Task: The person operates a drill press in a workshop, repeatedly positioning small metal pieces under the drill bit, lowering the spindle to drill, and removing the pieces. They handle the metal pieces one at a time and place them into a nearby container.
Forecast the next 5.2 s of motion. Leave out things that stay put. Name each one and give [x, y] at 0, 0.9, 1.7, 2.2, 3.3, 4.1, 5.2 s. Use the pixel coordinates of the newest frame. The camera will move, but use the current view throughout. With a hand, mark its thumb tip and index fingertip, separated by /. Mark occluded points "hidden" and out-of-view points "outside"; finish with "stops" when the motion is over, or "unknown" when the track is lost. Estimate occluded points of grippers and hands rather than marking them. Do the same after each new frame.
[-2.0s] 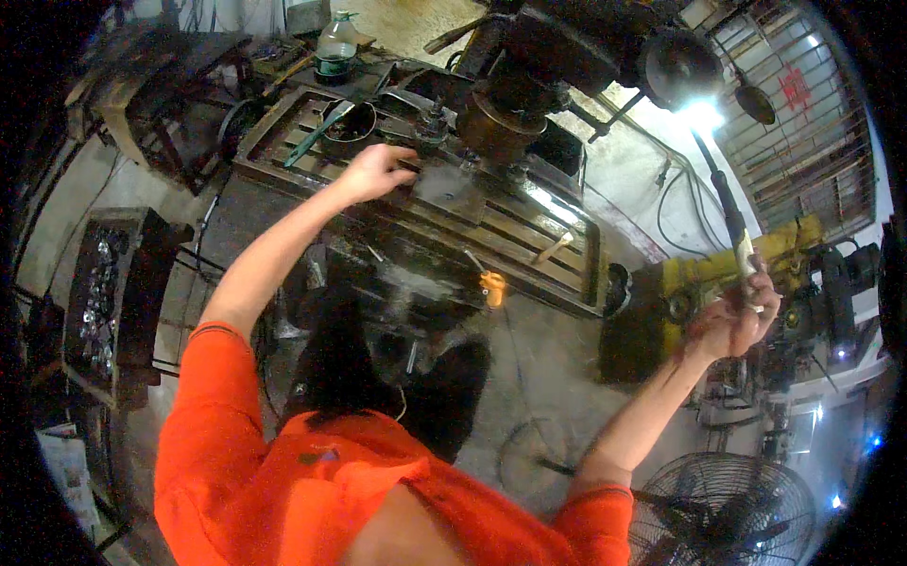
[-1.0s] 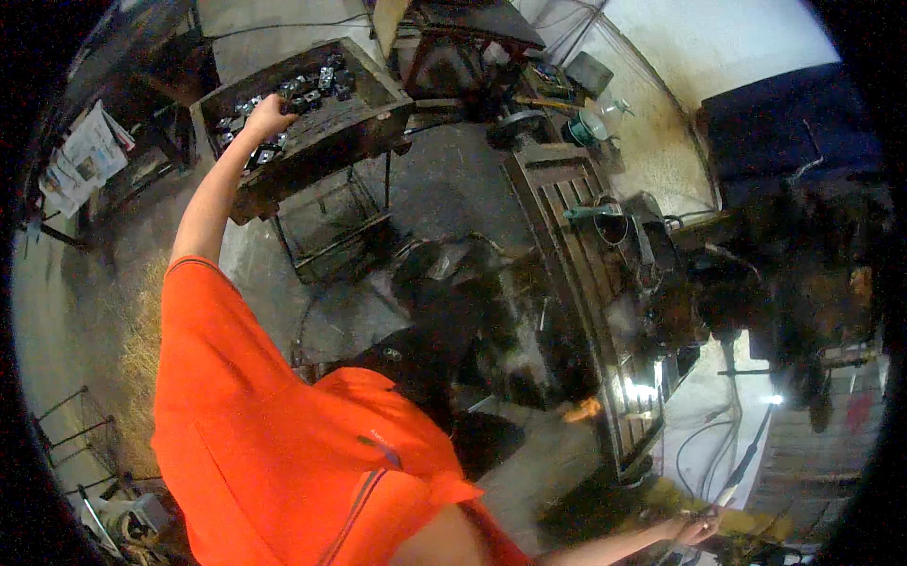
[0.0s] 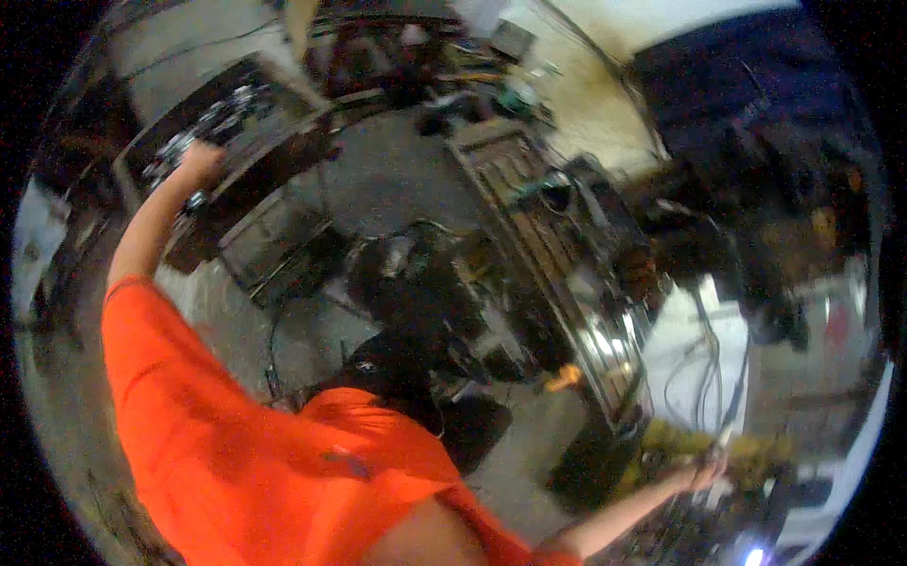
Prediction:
orange air blow gun: [564, 378] [564, 378] [564, 378] [564, 378] [539, 389] [615, 316] [562, 388]
black and white drill press feed lever: [735, 400] [753, 401] [790, 399] [802, 389] stops
small shiny metal piece: hidden [261, 92] [454, 198] [432, 215] [382, 225] [422, 240] [536, 294]
left hand: [209, 175]/[213, 165] [251, 99]/[256, 84] [457, 184]/[462, 188] [444, 207]/[443, 195] [390, 211]/[391, 213] [424, 238]/[430, 230] [550, 288]/[552, 279]
right hand: [710, 463]/[721, 453] [741, 460]/[741, 458] [806, 451]/[806, 436] [548, 400]/[548, 390] [540, 428]/[547, 398] [597, 341]/[599, 345] [558, 419]/[560, 418]

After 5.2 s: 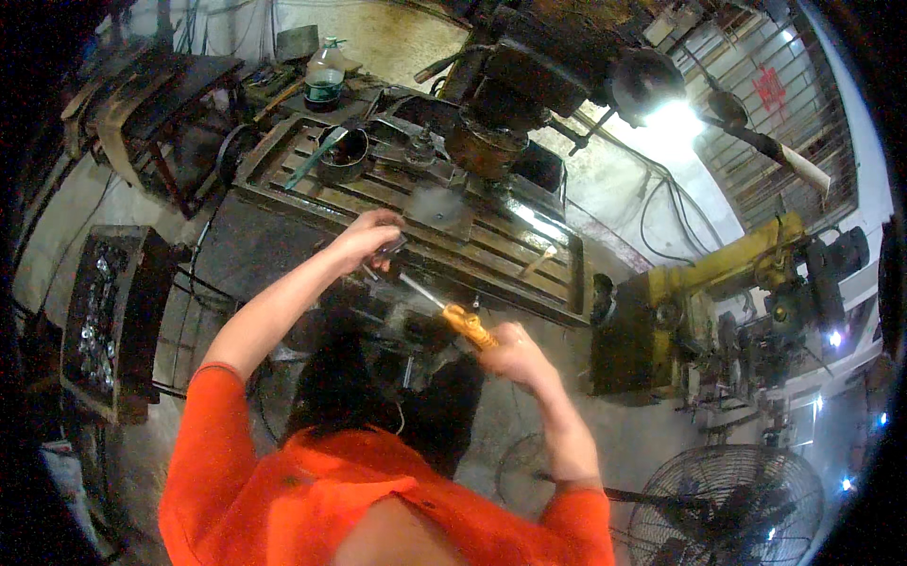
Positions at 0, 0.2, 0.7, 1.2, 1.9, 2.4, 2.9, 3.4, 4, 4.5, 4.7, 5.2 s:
orange air blow gun: [463, 323] [490, 307] [486, 296] stops
black and white drill press feed lever: [762, 143] [762, 143] [762, 143] [762, 143] [722, 186] [715, 194] [718, 189] [713, 186] [697, 195] [705, 197] stops
small shiny metal piece: [390, 248] [442, 208] [438, 200] [458, 186] [455, 183] [454, 182] [454, 182] [457, 181] [454, 183] [451, 180] hidden hidden
left hand: [394, 234]/[400, 223] [433, 217]/[435, 201] [431, 208]/[439, 191] [454, 197]/[448, 184] [452, 192]/[441, 179] [457, 192]/[442, 176] [451, 191]/[444, 176] [461, 193]/[441, 182] [458, 190]/[443, 179] [454, 189]/[443, 174] [395, 179]/[405, 157] [310, 165]/[312, 141]
right hand: [486, 354]/[491, 351] [505, 336]/[509, 336] [484, 312]/[481, 304] [551, 342]/[550, 323] [785, 286]/[783, 245] [766, 284]/[766, 255] [772, 271]/[774, 248] [774, 273]/[776, 249] [746, 289]/[749, 267] [744, 280]/[751, 262] [739, 285]/[746, 268] [736, 268]/[745, 248]

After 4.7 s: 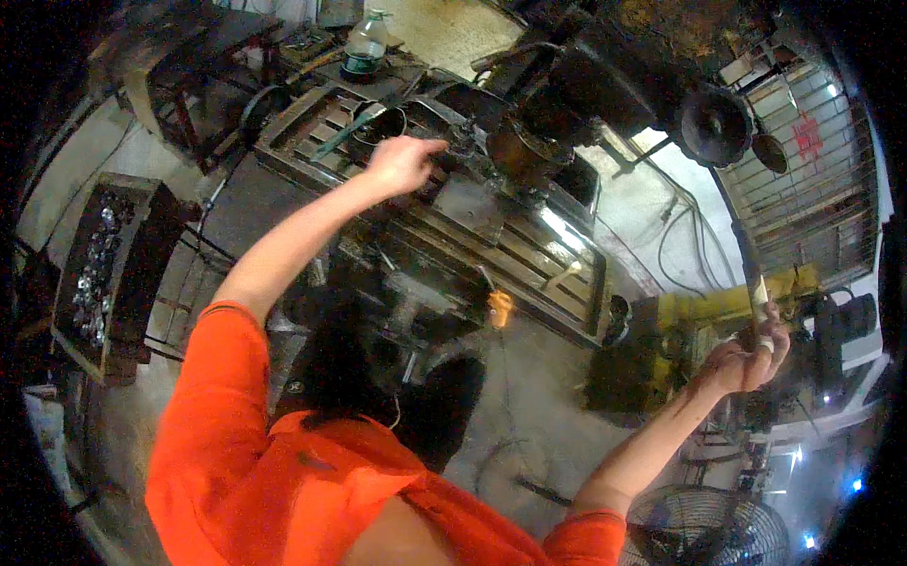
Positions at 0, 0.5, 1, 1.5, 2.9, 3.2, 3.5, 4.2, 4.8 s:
black and white drill press feed lever: [747, 255] [745, 244] [745, 245] [734, 248] [700, 254] [708, 253] [719, 252] [740, 253] [771, 241]
green-handled brush: [346, 133] [351, 116] [460, 168] [461, 178] [455, 197] [457, 200] [459, 201] [471, 200] [485, 198]
left hand: [426, 166]/[440, 145] [337, 139]/[342, 114] [451, 176]/[453, 171] [453, 180]/[454, 174] [436, 205]/[442, 198] [437, 206]/[443, 196] [438, 209]/[442, 196] [452, 209]/[456, 198] [473, 209]/[477, 195]
right hand: [759, 342]/[769, 327] [760, 324]/[772, 306] [754, 333]/[769, 317] [738, 338]/[751, 329] [691, 346]/[690, 341] [708, 352]/[703, 338] [711, 347]/[716, 334] [751, 345]/[751, 333] [810, 313]/[801, 307]

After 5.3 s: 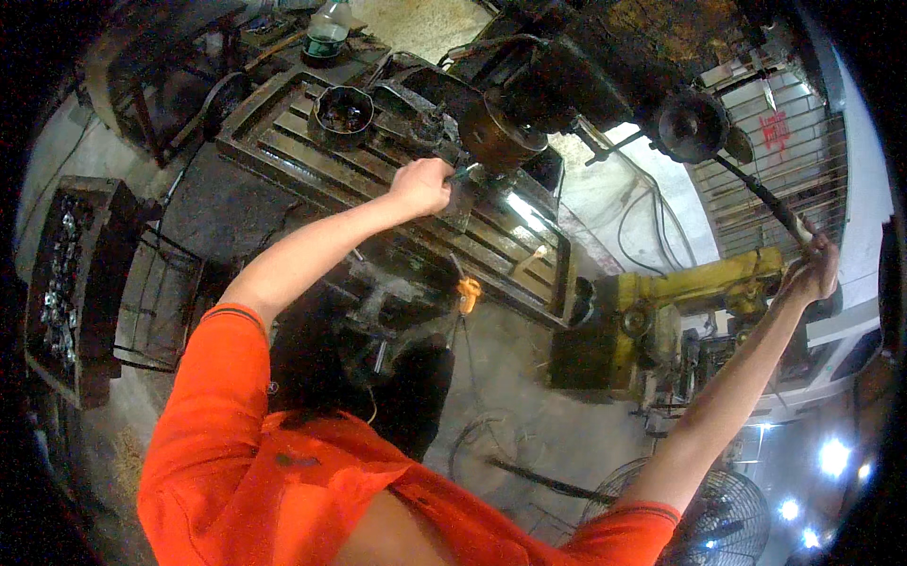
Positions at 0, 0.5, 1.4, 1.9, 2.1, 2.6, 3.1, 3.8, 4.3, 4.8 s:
orange air blow gun: [469, 291] [469, 291] [462, 292] [476, 341] [499, 352] [476, 317] [298, 271] [460, 244] [502, 278] [466, 293]
green-handled brush: [461, 173] [385, 148] [317, 122] stops
small shiny metal piece: hidden hidden [452, 182] [460, 169] [455, 177] [417, 185] [233, 226] [424, 184] [462, 180] [457, 176]
left hand: [445, 187]/[449, 176] [359, 163]/[371, 147] [450, 188]/[426, 173] [458, 181]/[439, 177] [455, 190]/[435, 184] [415, 200]/[407, 179] [228, 253]/[230, 222] [396, 199]/[418, 175] [440, 196]/[453, 194] [457, 193]/[439, 179]
right hand: [828, 250]/[821, 242] [803, 269]/[813, 254] [451, 322]/[455, 319] [475, 371]/[469, 324] [484, 387]/[478, 340] [469, 355]/[477, 329] [331, 308]/[345, 296] [479, 268]/[486, 275] [491, 298]/[485, 285] [473, 321]/[479, 316]

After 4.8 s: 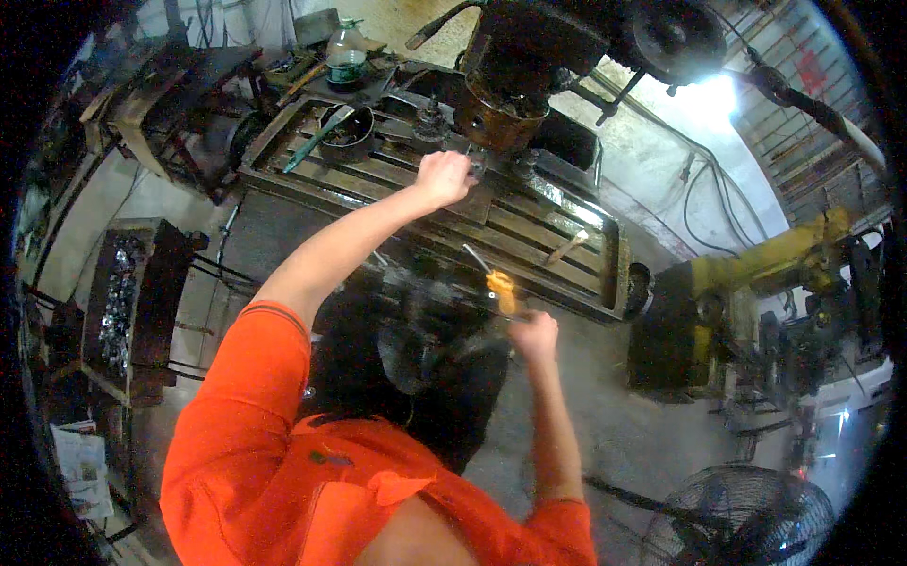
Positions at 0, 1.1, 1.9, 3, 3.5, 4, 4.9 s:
black and white drill press feed lever: [815, 109] [815, 109] [779, 152] [782, 153] [773, 163] [765, 170] [770, 153]
left hand: [477, 186]/[458, 175] [470, 167]/[459, 158] stops
right hand: [515, 321]/[522, 315] [870, 216]/[860, 179] [853, 266]/[847, 252] [862, 256]/[851, 224] [843, 270]/[835, 243] [837, 273]/[833, 255] [841, 264]/[835, 244]

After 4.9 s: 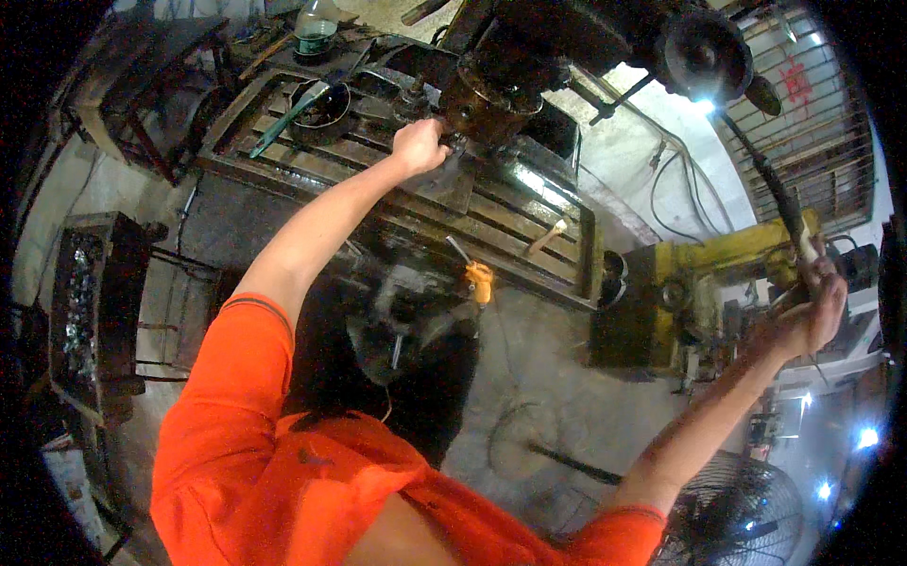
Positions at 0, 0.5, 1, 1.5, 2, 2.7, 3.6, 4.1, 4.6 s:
black and white drill press feed lever: [777, 187] [753, 204] [757, 212] [737, 209] [724, 205] [713, 200] [741, 210] [763, 205] [797, 198]
small shiny metal piece: [453, 143] [448, 144] [428, 140] [197, 207] [78, 286] [87, 320] hidden hidden hidden
small shiny metal piece: hidden hidden hidden hidden hidden hidden hidden [61, 259] [166, 172]
left hand: [447, 149]/[435, 139] [444, 150]/[429, 142] [426, 153]/[423, 133] [214, 195]/[215, 172] [84, 295]/[80, 275] [93, 337]/[85, 320] [96, 325]/[95, 324] [51, 271]/[58, 260] [150, 164]/[161, 156]
right hand: [821, 288]/[817, 268] [792, 297]/[787, 291] [775, 300]/[773, 297] [754, 293]/[743, 293] [739, 298]/[745, 281] [723, 272]/[733, 264] [761, 306]/[763, 280] [791, 297]/[779, 284] [834, 270]/[825, 251]

